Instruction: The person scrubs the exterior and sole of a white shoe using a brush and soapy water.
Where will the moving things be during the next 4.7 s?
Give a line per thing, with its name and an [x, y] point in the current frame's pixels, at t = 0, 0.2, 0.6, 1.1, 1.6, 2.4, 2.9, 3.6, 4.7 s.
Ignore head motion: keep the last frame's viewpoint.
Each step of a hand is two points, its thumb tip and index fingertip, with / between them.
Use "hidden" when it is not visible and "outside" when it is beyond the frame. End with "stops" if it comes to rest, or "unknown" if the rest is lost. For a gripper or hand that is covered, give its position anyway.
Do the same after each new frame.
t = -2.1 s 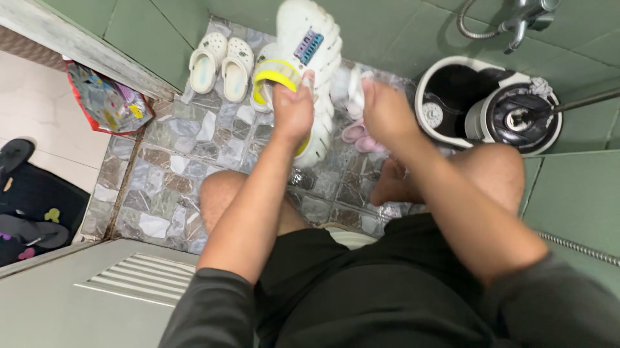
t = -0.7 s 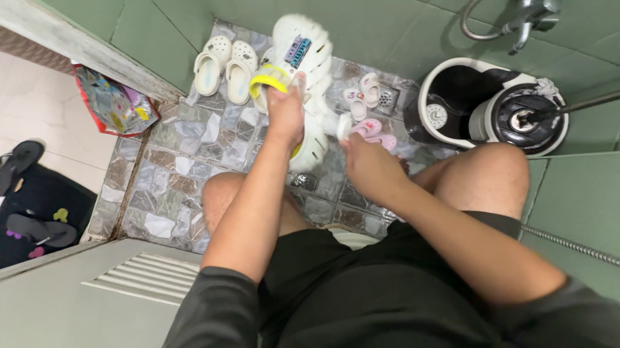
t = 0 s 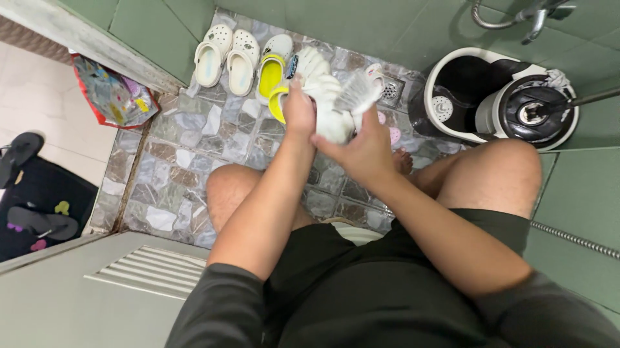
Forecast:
large white ridged clog with yellow strap: [320, 95] [317, 83] [310, 88] [323, 99] [347, 90] [323, 89] [334, 95] [328, 101] [342, 75]
white long-handled scrub brush: [364, 104] [364, 89] [339, 87] [348, 75] [379, 126] [366, 84] [371, 85] [367, 84] [440, 59]
left hand: [296, 72]/[309, 70] [326, 88]/[331, 89] [280, 69]/[296, 82] [306, 77]/[306, 104] [328, 75]/[327, 89] [350, 113]/[333, 93] [359, 120]/[342, 95] [354, 119]/[335, 97] [351, 114]/[338, 81]
right hand: [320, 139]/[352, 98] [322, 98]/[348, 74] [336, 103]/[339, 93] [336, 83]/[360, 93] [388, 62]/[363, 96] [358, 100]/[378, 97] [363, 109]/[384, 101] [357, 107]/[379, 106] [371, 69]/[401, 81]

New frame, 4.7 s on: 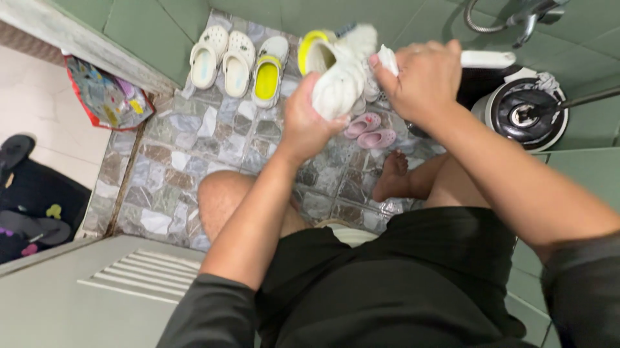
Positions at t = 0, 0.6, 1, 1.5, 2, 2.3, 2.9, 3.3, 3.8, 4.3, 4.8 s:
large white ridged clog with yellow strap: [339, 75] [345, 80] [352, 93] [341, 92] [343, 92] [345, 94] [328, 104] [337, 101] [352, 95] [362, 111] [363, 101]
white long-handled scrub brush: [436, 60] [424, 61] [437, 51] [427, 66] [426, 70] [425, 69] [424, 87] [427, 75] [447, 75] [457, 71] [470, 57]
left hand: [348, 114]/[336, 82] [351, 122]/[342, 89] [350, 132]/[345, 104] [343, 132]/[335, 101] [340, 128]/[332, 93] [342, 130]/[332, 95] [351, 129]/[338, 110] [369, 130]/[349, 107] [362, 143]/[354, 114] [362, 153]/[354, 125] [361, 153]/[355, 118]
right hand: [368, 69]/[398, 82] [364, 73]/[391, 79] [366, 74]/[393, 76] [365, 86]/[387, 91] [370, 76]/[385, 86] [372, 71]/[388, 82] [343, 105]/[372, 101] [353, 101]/[382, 96] [368, 95]/[398, 101] [387, 73]/[411, 86] [399, 62]/[422, 73]

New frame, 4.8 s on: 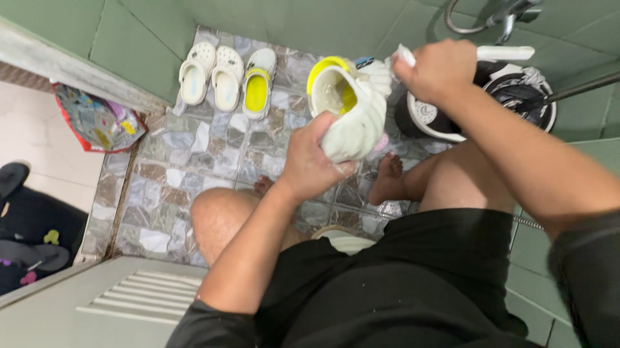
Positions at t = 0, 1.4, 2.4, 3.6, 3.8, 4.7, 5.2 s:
large white ridged clog with yellow strap: [353, 108] [303, 97] [310, 109] [300, 105] [296, 94] [300, 112] [297, 114]
white long-handled scrub brush: [459, 56] [330, 82] [332, 94] [337, 85] [342, 79] [398, 83] [396, 73]
left hand: [353, 160]/[345, 125] [271, 71]/[287, 74] [292, 82]/[303, 76] [360, 148]/[360, 131] [352, 121]/[355, 105] [345, 120]/[349, 118] [345, 125]/[347, 114]
right hand: [388, 64]/[413, 74] [324, 102]/[326, 76] [323, 112]/[335, 81] [324, 125]/[331, 91] [329, 102]/[332, 60] [323, 92]/[362, 93] [320, 81]/[360, 81]

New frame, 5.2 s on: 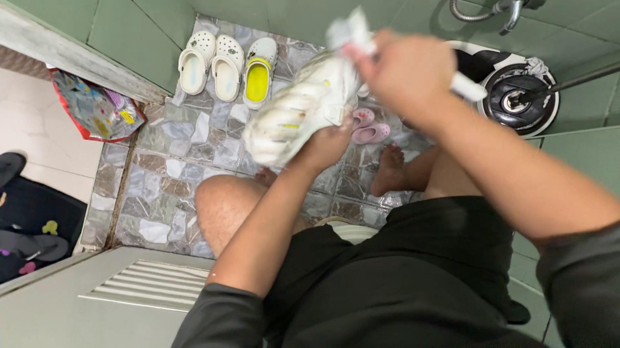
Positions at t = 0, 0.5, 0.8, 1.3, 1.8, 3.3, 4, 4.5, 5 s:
large white ridged clog with yellow strap: [305, 104] [308, 86] [303, 90] [309, 100] [300, 101] [289, 71] [335, 114] stops
white long-handled scrub brush: [407, 62] [418, 92] [388, 31] [389, 34] [384, 35] [408, 97] [346, 80] [351, 73] [350, 81]
left hand: [353, 116]/[354, 105] [340, 114]/[343, 108] [339, 110]/[341, 107] [341, 119]/[340, 110] [338, 116]/[338, 110] [288, 88]/[280, 52] [352, 100]/[327, 81] [351, 97]/[326, 72] [350, 98]/[335, 79]
right hand: [331, 68]/[370, 71] [363, 82]/[387, 75] [370, 52]/[394, 58] [369, 59]/[395, 62] [364, 63]/[389, 63] [397, 102]/[401, 87] [357, 81]/[362, 70] [362, 70]/[369, 72] [361, 81]/[369, 73]

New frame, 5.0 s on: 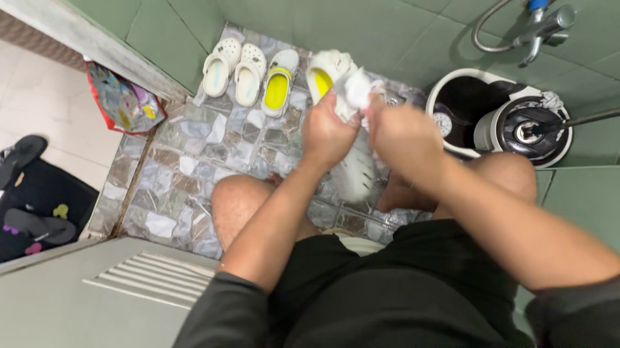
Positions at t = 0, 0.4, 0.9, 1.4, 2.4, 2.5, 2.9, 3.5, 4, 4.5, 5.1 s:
large white ridged clog with yellow strap: [347, 124] [360, 124] [358, 133] [355, 130] [349, 129] [355, 129] [342, 129] [346, 135] [346, 127] [342, 126] [347, 117]
white long-handled scrub brush: [364, 99] [390, 65] [383, 74] [380, 59] [411, 113] [383, 60] [400, 108] [382, 108] [370, 109] [356, 116] [380, 81]
left hand: [363, 115]/[350, 96] [369, 120]/[358, 101] [367, 123]/[356, 107] [364, 122]/[355, 110] [363, 123]/[356, 110] [363, 125]/[357, 110] [360, 123]/[351, 112] [365, 127]/[358, 112] [359, 118]/[351, 94] [328, 98]/[329, 92] [335, 97]/[338, 95]
right hand: [375, 100]/[383, 93] [380, 96]/[389, 96] [379, 102]/[382, 100] [383, 84]/[389, 83] [381, 98]/[389, 81] [382, 88]/[394, 72] [378, 102]/[384, 80] [391, 112]/[392, 91] [381, 107]/[386, 104] [369, 120]/[375, 113] [373, 110]/[377, 113]

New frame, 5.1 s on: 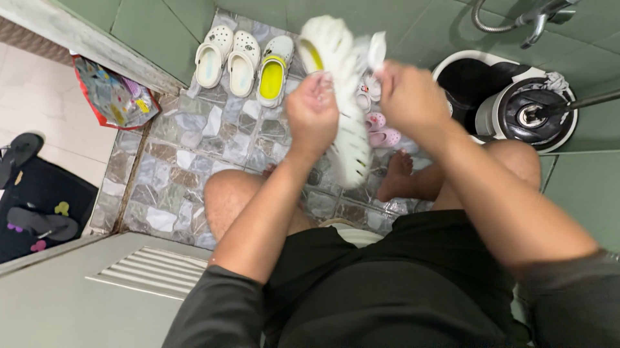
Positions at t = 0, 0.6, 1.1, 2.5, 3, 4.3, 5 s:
large white ridged clog with yellow strap: [343, 102] [341, 108] [340, 119] [342, 111] [354, 96] [352, 84] [362, 94]
white long-handled scrub brush: [376, 62] [359, 55] [359, 56] [367, 84] [427, 122] [414, 64] [441, 53]
left hand: [328, 81]/[332, 79] [329, 85]/[329, 88] [332, 89]/[332, 92] [330, 85]/[332, 91] [332, 69]/[338, 81] [372, 110]/[339, 75] [379, 112]/[358, 86]
right hand: [370, 94]/[375, 97] [368, 66]/[377, 74] [373, 79]/[382, 70] [379, 100]/[387, 98] [413, 127]/[404, 120] [400, 74]/[406, 67] [407, 47]/[426, 72]

